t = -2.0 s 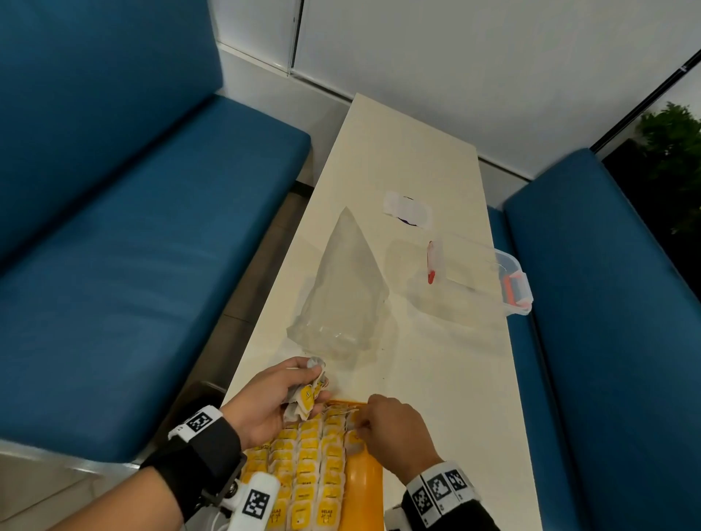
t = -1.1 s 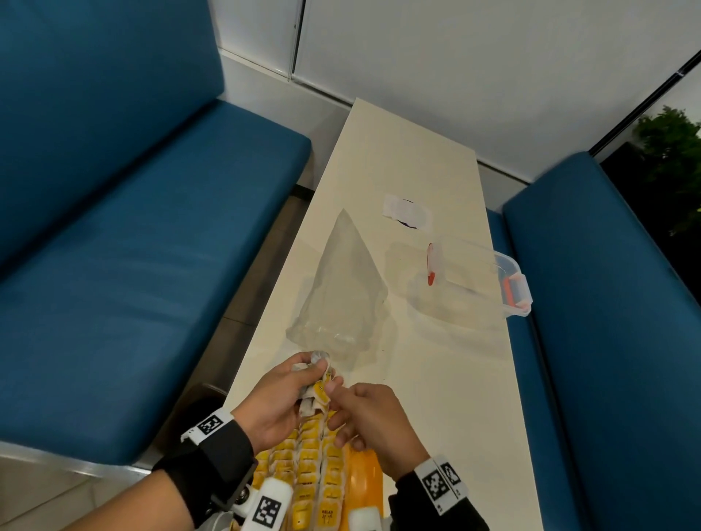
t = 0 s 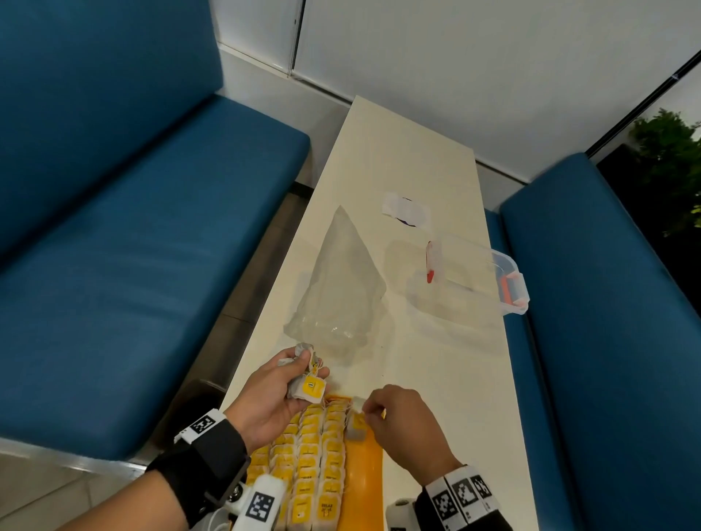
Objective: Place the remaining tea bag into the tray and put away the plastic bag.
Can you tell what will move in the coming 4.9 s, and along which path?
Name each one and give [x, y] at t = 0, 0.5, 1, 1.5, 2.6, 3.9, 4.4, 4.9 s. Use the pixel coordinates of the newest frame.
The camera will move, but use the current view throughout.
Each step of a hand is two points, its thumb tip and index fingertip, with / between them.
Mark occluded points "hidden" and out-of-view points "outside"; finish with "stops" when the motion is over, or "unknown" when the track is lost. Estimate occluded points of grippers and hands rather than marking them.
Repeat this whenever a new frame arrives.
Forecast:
bunch of yellow-tagged tea bags: [307, 379] [306, 381] [307, 380] [311, 377] [307, 385] [319, 385] [322, 394] [319, 402]
yellow-tagged tea bag: [357, 407] [355, 429] [353, 429] hidden hidden hidden hidden hidden
yellow-tagged tea bag: hidden hidden hidden [317, 397] [360, 483] [358, 448] stops
left hand: [308, 352]/[318, 351] [308, 354]/[315, 352] [309, 355]/[316, 352] [313, 354]/[323, 353] [312, 363]/[320, 361] [322, 359]/[336, 361] [333, 366]/[344, 371] [334, 384]/[344, 374]
right hand: [372, 407]/[362, 410] [369, 431]/[359, 432] [364, 414]/[364, 419] [324, 393]/[334, 404] [370, 461]/[359, 460] [341, 390]/[349, 379] [346, 371]/[340, 366] [357, 367]/[353, 366]

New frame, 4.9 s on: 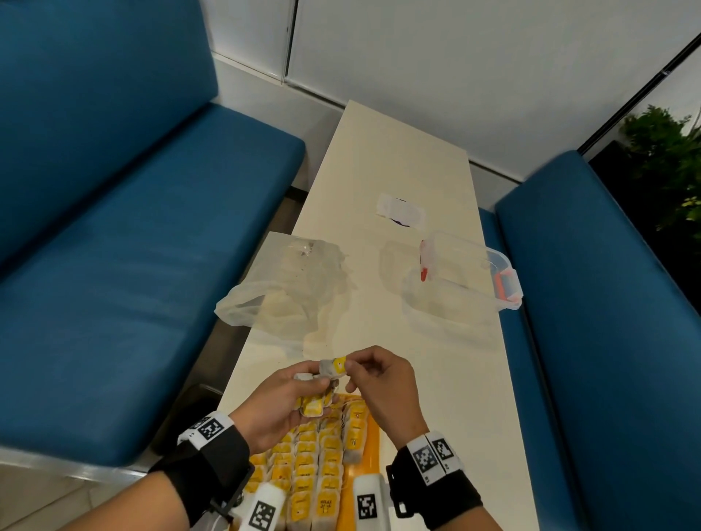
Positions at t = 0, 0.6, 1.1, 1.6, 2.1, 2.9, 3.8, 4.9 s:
bunch of yellow-tagged tea bags: [314, 400] [302, 398] [303, 397] [302, 398] [302, 400] [316, 379] [311, 367] [302, 374]
yellow-tagged tea bag: [334, 367] [362, 399] [356, 476] [353, 464] hidden hidden hidden hidden
yellow-tagged tea bag: hidden hidden hidden hidden hidden [326, 391] [350, 357] [356, 467]
left hand: [329, 381]/[339, 372] [316, 380]/[325, 368] [317, 379]/[325, 367] [317, 380]/[324, 369] [315, 381]/[324, 371] [310, 346]/[335, 356] [316, 360]/[320, 348] [310, 364]/[315, 355]
right hand: [351, 364]/[347, 363] [375, 387]/[370, 387] [369, 462]/[358, 467] [361, 445]/[357, 446] [360, 441]/[359, 439] [330, 403]/[339, 407] [360, 359]/[362, 362] [361, 447]/[357, 444]

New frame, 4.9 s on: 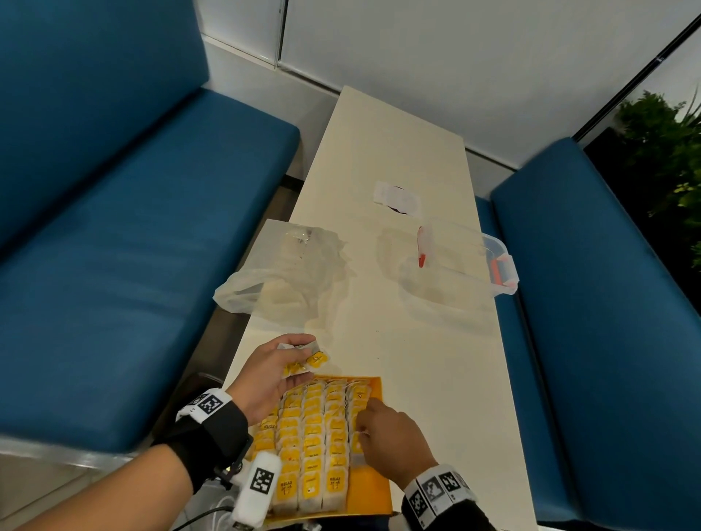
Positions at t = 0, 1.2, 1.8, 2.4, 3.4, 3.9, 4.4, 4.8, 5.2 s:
bunch of yellow-tagged tea bags: [303, 358] [311, 357] [306, 346] [296, 360] [293, 363] [301, 368] [295, 348] [317, 371] [307, 372]
yellow-tagged tea bag: hidden [331, 354] [341, 330] [358, 447] [360, 445] [361, 449] [361, 453] hidden hidden
yellow-tagged tea bag: hidden hidden hidden hidden hidden [321, 360] [352, 357] [351, 377] [366, 485]
left hand: [312, 348]/[316, 340] [317, 341]/[328, 331] [311, 332]/[319, 322] [304, 350]/[313, 340] [301, 345]/[314, 339] [312, 339]/[329, 333] [307, 346]/[326, 340] [347, 378]/[346, 377] [330, 375]/[336, 364]
right hand: [362, 428]/[358, 426] [330, 366]/[344, 362] [356, 328]/[353, 332] [369, 430]/[358, 432] [353, 430]/[358, 415] [320, 368]/[323, 369] [364, 351]/[359, 354] [361, 370]/[352, 370] [380, 460]/[365, 467]

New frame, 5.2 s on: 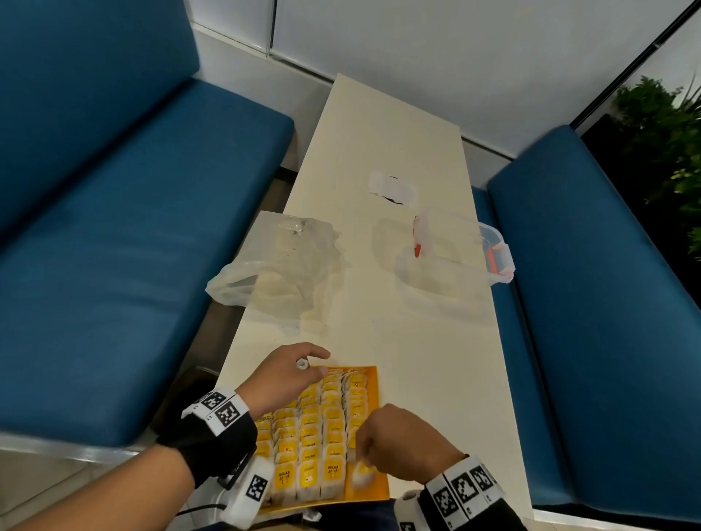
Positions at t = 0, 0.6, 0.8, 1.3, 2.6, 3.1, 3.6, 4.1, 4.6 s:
yellow-tagged tea bag: [363, 473] [356, 460] [354, 459] hidden [357, 458] hidden hidden hidden hidden
yellow-tagged tea bag: hidden hidden hidden [299, 364] [358, 425] [346, 486] [339, 490] [351, 453] [351, 453]
orange tray of tea bags: [314, 435] [314, 435] [314, 435] [314, 435] [314, 435] [314, 435] [314, 435] [315, 432] [358, 407]
left hand: [325, 366]/[332, 355] [322, 366]/[328, 361] [321, 362]/[329, 361] [304, 317]/[327, 318] [327, 374]/[331, 365] [275, 361]/[275, 350] [275, 360]/[275, 354] [261, 383]/[259, 362] [310, 367]/[311, 346]
right hand: [376, 448]/[361, 456] [359, 436]/[353, 435] [357, 436]/[354, 433] [316, 370]/[319, 369] [365, 410]/[355, 415] [375, 477]/[359, 484] [368, 459]/[357, 467] [376, 427]/[383, 411] [416, 414]/[410, 408]

